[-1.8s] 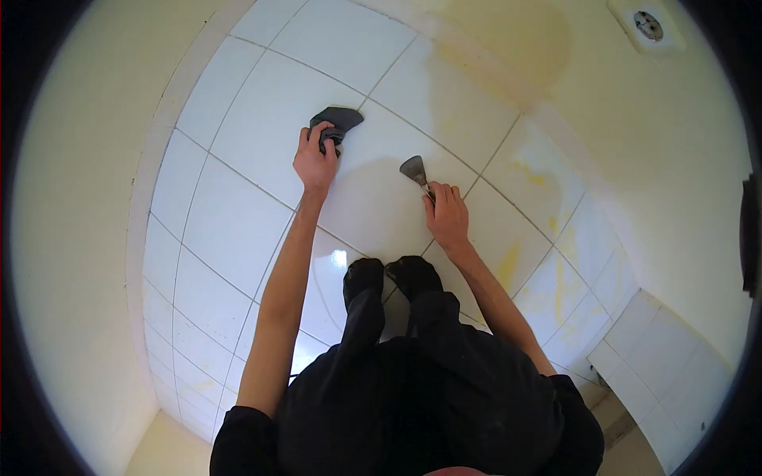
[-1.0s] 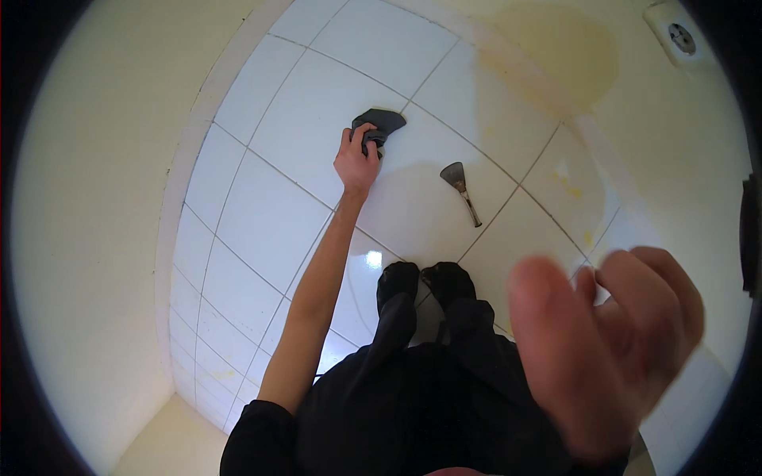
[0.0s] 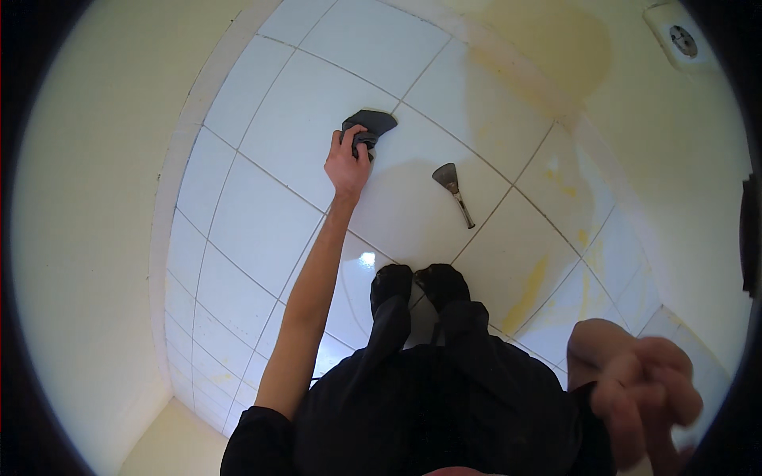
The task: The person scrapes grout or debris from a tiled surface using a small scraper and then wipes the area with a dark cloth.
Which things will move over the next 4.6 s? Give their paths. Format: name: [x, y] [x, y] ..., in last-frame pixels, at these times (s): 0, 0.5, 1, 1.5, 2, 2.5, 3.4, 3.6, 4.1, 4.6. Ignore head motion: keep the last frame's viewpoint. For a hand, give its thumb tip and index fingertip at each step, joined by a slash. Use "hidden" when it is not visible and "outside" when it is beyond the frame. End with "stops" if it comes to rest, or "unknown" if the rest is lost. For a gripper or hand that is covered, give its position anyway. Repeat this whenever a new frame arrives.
dark gray cloth: [368, 126] [367, 127] [367, 128] [366, 128] [367, 126] [399, 116] [379, 77] [394, 91] [410, 171] [449, 249]
small metal scraper: [455, 192] [451, 188] [448, 176] [446, 181] [442, 178] [447, 202] [502, 191] [504, 194] [494, 187] [487, 198]
right hand: [587, 369]/[600, 395] [455, 218]/[455, 189] [456, 203]/[447, 169] [450, 204]/[446, 171] [446, 202]/[443, 172] [459, 220]/[449, 192] [507, 213]/[504, 181] [507, 215]/[505, 184] [502, 207]/[495, 177] [494, 216]/[489, 187]

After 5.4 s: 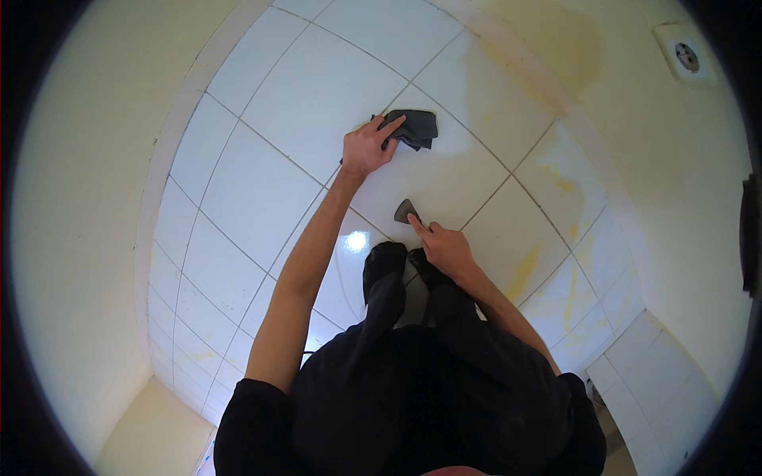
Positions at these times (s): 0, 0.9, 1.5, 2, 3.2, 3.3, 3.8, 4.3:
dark gray cloth: [407, 129] [408, 130] [436, 199] [428, 144] stops
small metal scraper: [416, 221] [409, 224] [481, 231] [451, 232] [428, 236] [424, 236] [461, 206] [450, 206]
left hand: [392, 139]/[403, 119] [390, 140]/[401, 120] [413, 216]/[434, 195] [405, 160]/[422, 139] stops
right hand: [426, 240]/[412, 216] [418, 245]/[407, 215] [488, 252]/[474, 229] [458, 242]/[448, 222] [436, 251]/[423, 229] [433, 250]/[419, 230] [460, 224]/[462, 198] [446, 225]/[448, 198]

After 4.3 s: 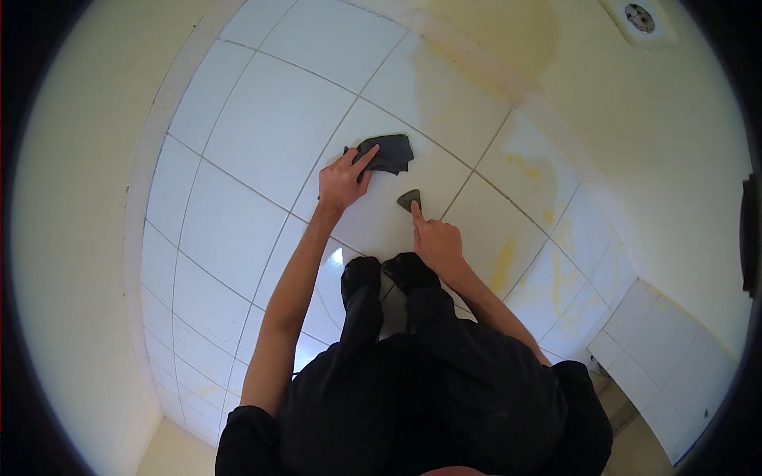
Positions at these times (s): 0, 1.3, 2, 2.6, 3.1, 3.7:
dark gray cloth: [385, 154] [373, 138] stops
small metal scraper: [417, 212] [424, 193] [422, 189] [413, 193] [407, 192] [408, 188]
left hand: [366, 172]/[378, 147] [357, 163]/[361, 136] stops
right hand: [416, 232]/[414, 204] [422, 209]/[423, 182] [422, 208]/[422, 180] [418, 212]/[414, 182] [411, 210]/[407, 180] [412, 205]/[408, 176]

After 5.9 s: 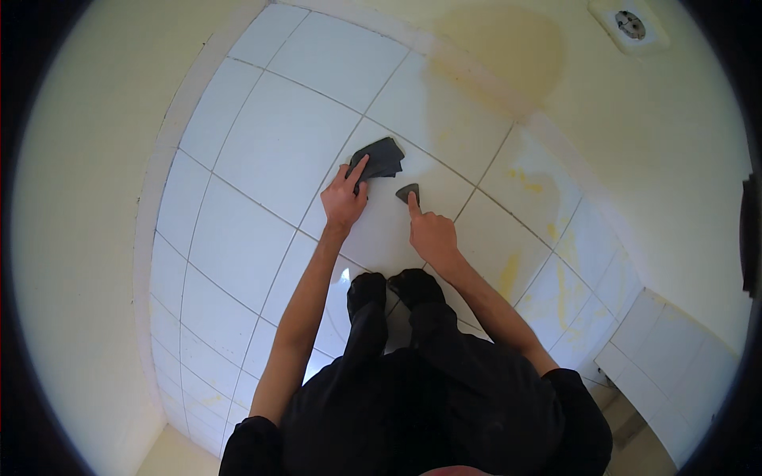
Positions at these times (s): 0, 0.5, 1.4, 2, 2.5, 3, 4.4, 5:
dark gray cloth: [377, 159] [377, 158] [376, 158] [372, 199] stops
small metal scraper: [414, 206] [418, 192] [426, 178] [420, 172] [427, 191] [434, 184] [427, 184] [424, 178]
left hand: [361, 184]/[366, 157] [359, 183]/[365, 156] [358, 182]/[365, 157] [361, 193]/[366, 191] stops
right hand: [416, 224]/[412, 194] [416, 211]/[417, 183] [426, 195]/[425, 168] [420, 183]/[418, 159] [424, 209]/[430, 178] [431, 202]/[439, 173] [422, 201]/[432, 176] [419, 196]/[428, 169]

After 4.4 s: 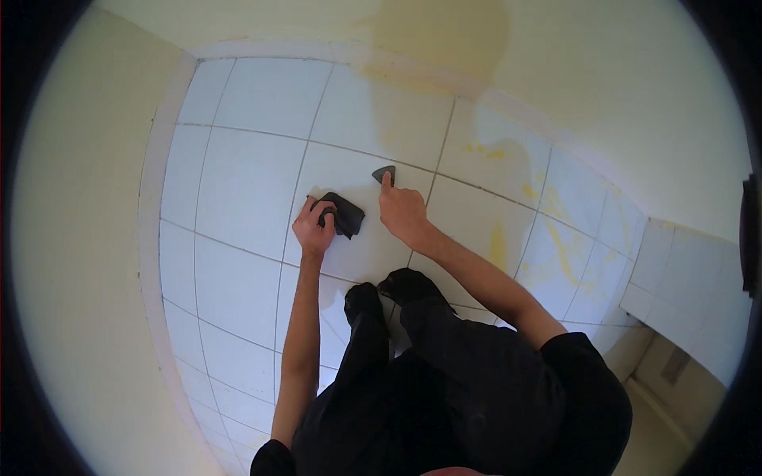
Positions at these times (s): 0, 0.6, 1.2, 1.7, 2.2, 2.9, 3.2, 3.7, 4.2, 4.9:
dark gray cloth: [342, 214] [339, 215] [341, 215] [341, 214] [341, 215] [342, 214] [343, 215] [354, 230] [334, 199] [325, 138]
small metal scraper: [389, 186] [384, 181] [382, 179] [377, 176] [386, 174] [384, 175] [383, 175] [370, 193] [406, 185] [419, 177]
left hand: [327, 211]/[332, 207] [325, 212]/[331, 208] [326, 212]/[331, 207] [325, 212]/[331, 208] [327, 212]/[332, 208] [327, 211]/[332, 208] [328, 212]/[334, 208] [342, 228]/[346, 224] [322, 211]/[325, 194] [317, 162]/[315, 140]
right hand: [389, 204]/[392, 177] [384, 200]/[386, 171] [386, 197]/[382, 167] [381, 194]/[377, 168] [393, 188]/[381, 169] [389, 185]/[379, 167] [387, 184]/[376, 164] [381, 206]/[366, 184] [408, 198]/[399, 172] [420, 193]/[415, 164]

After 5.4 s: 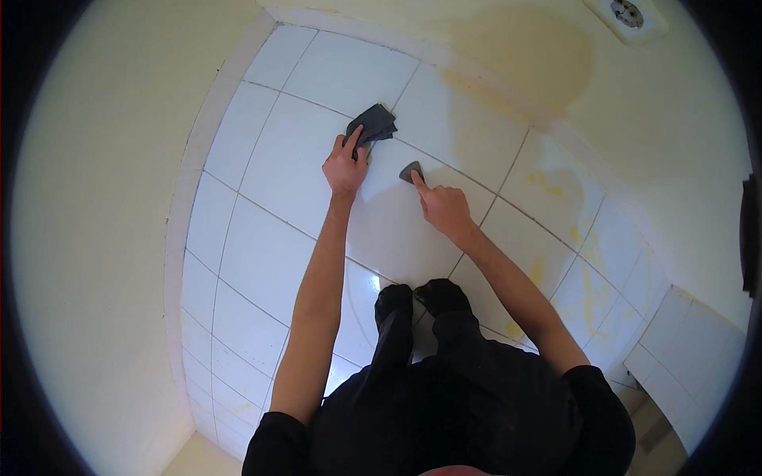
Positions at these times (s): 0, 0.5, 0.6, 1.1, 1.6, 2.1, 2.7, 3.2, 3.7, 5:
small metal scraper: [420, 183] [417, 185] [415, 181] [413, 180] [412, 180] [407, 183] [404, 179] [401, 181] [396, 173] [388, 161]
right hand: [424, 199]/[416, 173] [419, 198]/[411, 172] [419, 197]/[412, 171] [420, 197]/[410, 172] [419, 196]/[410, 173] [414, 194]/[404, 172] [412, 192]/[402, 170] [406, 190]/[399, 168] [404, 190]/[396, 166] [396, 173]/[388, 156]

